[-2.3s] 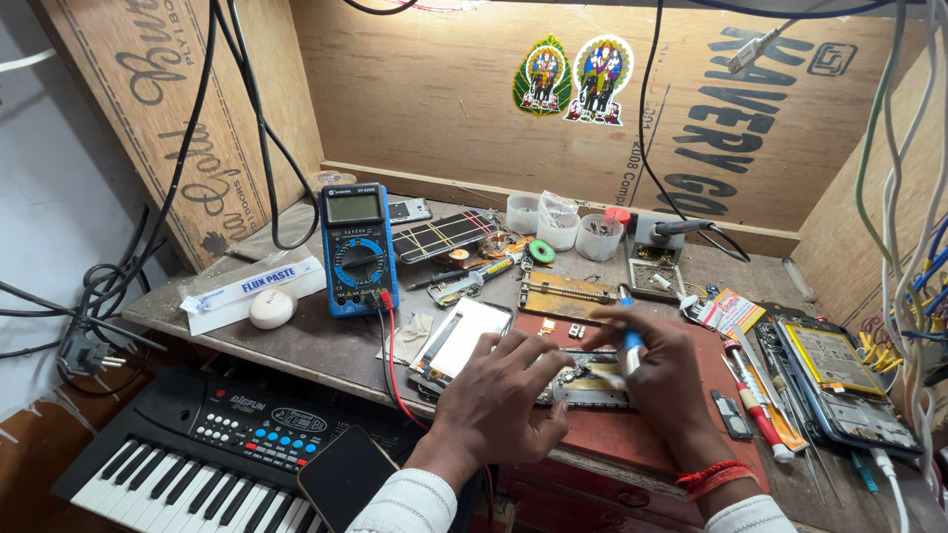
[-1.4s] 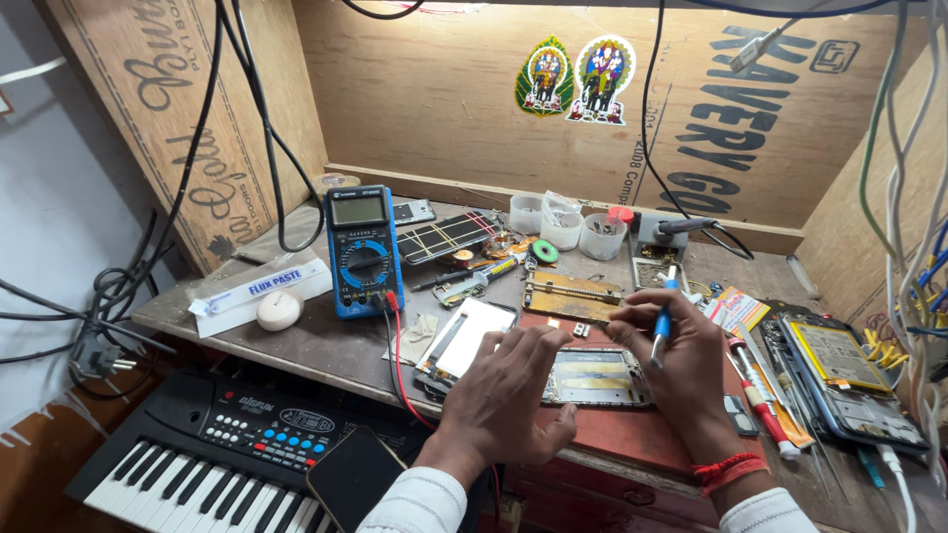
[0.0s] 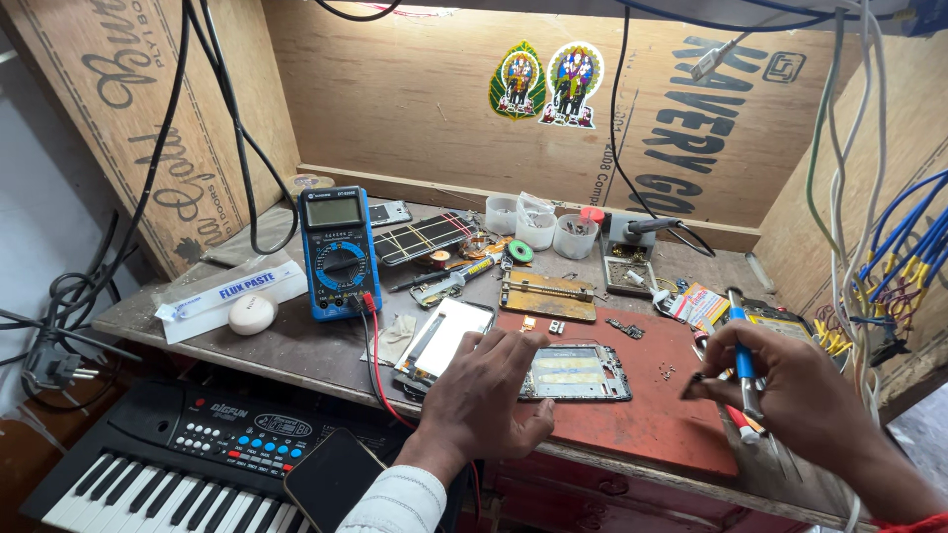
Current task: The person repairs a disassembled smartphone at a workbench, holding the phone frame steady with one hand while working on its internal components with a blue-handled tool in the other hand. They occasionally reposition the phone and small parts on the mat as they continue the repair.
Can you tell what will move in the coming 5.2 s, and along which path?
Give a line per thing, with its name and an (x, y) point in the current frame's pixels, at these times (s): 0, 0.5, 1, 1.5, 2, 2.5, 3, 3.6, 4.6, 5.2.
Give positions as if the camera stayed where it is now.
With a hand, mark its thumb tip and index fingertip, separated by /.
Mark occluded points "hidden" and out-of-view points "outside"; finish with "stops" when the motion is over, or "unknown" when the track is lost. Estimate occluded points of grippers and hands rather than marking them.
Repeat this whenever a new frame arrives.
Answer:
blue-handled precision tool: (742, 355) (596, 369) (649, 333) (648, 325) (618, 339) (620, 338) (633, 337) (623, 343) (630, 343) (631, 339)
small black phone speaker module: (696, 386) (560, 380) (566, 377) stops
left hand: (544, 406)/(538, 342) (546, 411)/(539, 347) (546, 415)/(551, 382) (548, 415)/(559, 384) stops
right hand: (689, 383)/(706, 365) (559, 386)/(576, 366) (633, 309)/(600, 315) (617, 319)/(613, 324) (591, 349)/(592, 348) (594, 346)/(596, 345) (601, 345)/(602, 348) (594, 349)/(596, 350) (604, 347)/(603, 350) (603, 347)/(604, 350)

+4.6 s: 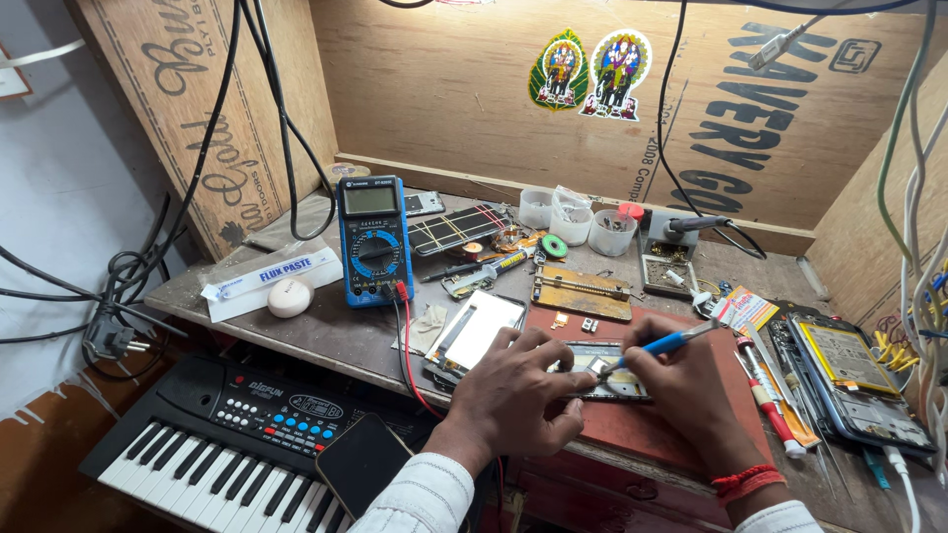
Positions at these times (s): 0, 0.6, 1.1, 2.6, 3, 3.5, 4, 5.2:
blue-handled precision tool: (665, 345) (667, 341) (669, 339) (637, 345) (654, 343) (642, 352) (666, 334) (646, 331)
left hand: (574, 408)/(589, 386) (574, 409)/(590, 387) (574, 407)/(589, 387) (571, 407)/(571, 364) (575, 410)/(571, 368) (574, 411)/(575, 360) (577, 421)/(585, 375) (575, 413)/(590, 385)
right hand: (636, 347)/(636, 350) (636, 347)/(637, 351) (637, 347)/(639, 352) (605, 368)/(598, 331) (614, 348)/(622, 327) (616, 347)/(603, 334) (638, 319)/(634, 309) (627, 334)/(623, 337)

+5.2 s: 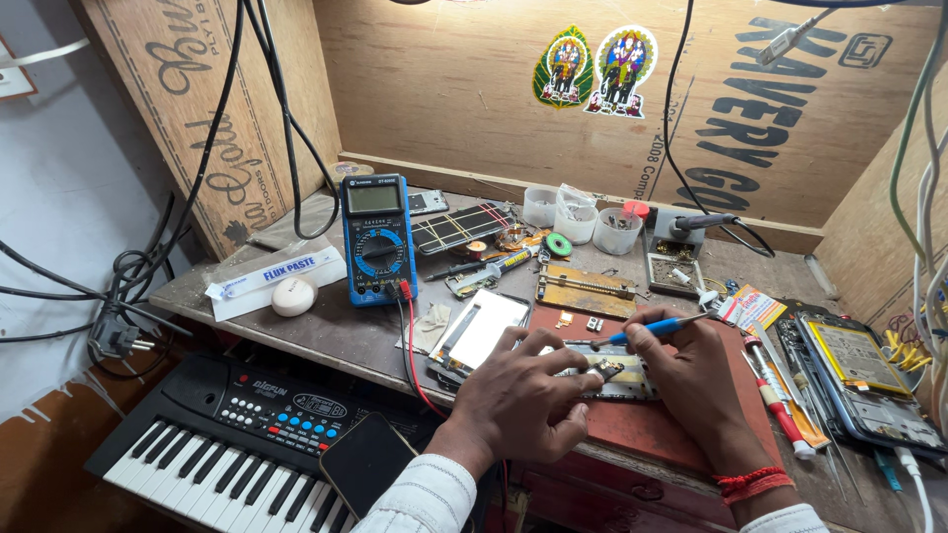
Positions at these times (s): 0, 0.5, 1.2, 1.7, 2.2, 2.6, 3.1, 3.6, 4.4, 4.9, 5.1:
right hand: (632, 333)/(629, 336) (633, 333)/(633, 335) (635, 330)/(633, 334) (632, 332)/(632, 337) (633, 334)/(632, 336) (635, 333)/(634, 335) (632, 337)/(633, 337) (630, 338)/(630, 337) (634, 350)/(632, 345) stops

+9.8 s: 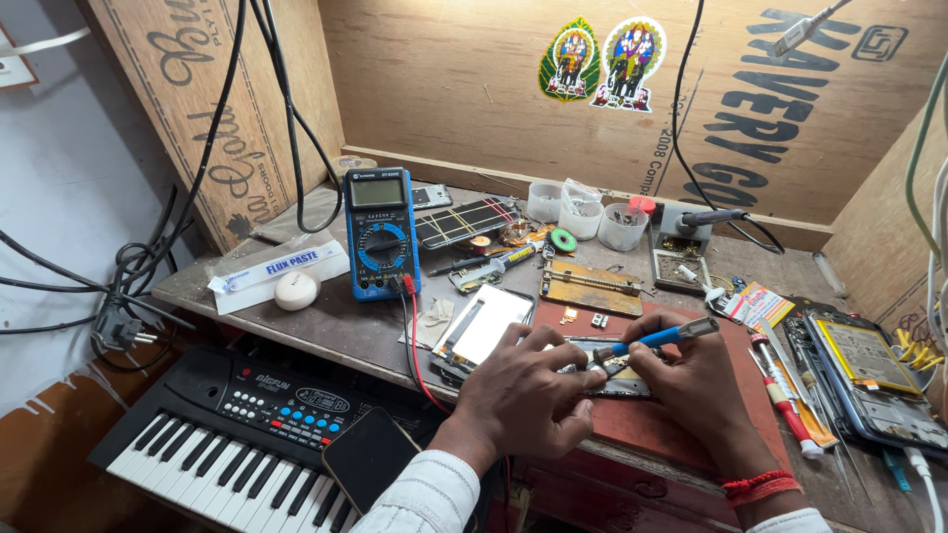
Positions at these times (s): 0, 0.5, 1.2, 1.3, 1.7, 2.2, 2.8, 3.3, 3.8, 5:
blue-handled precision tool: (658, 339) (660, 338) (651, 341) (658, 337) (654, 341) (665, 330) (659, 332) (681, 325) (685, 324) (678, 329)
right hand: (634, 347)/(632, 342) (637, 350)/(631, 341) (629, 351)/(626, 342) (634, 349)/(631, 339) (635, 347)/(630, 342) (641, 331)/(640, 336) (641, 330)/(643, 333) (663, 320)/(663, 330) (662, 323)/(663, 331) (651, 335)/(650, 334)

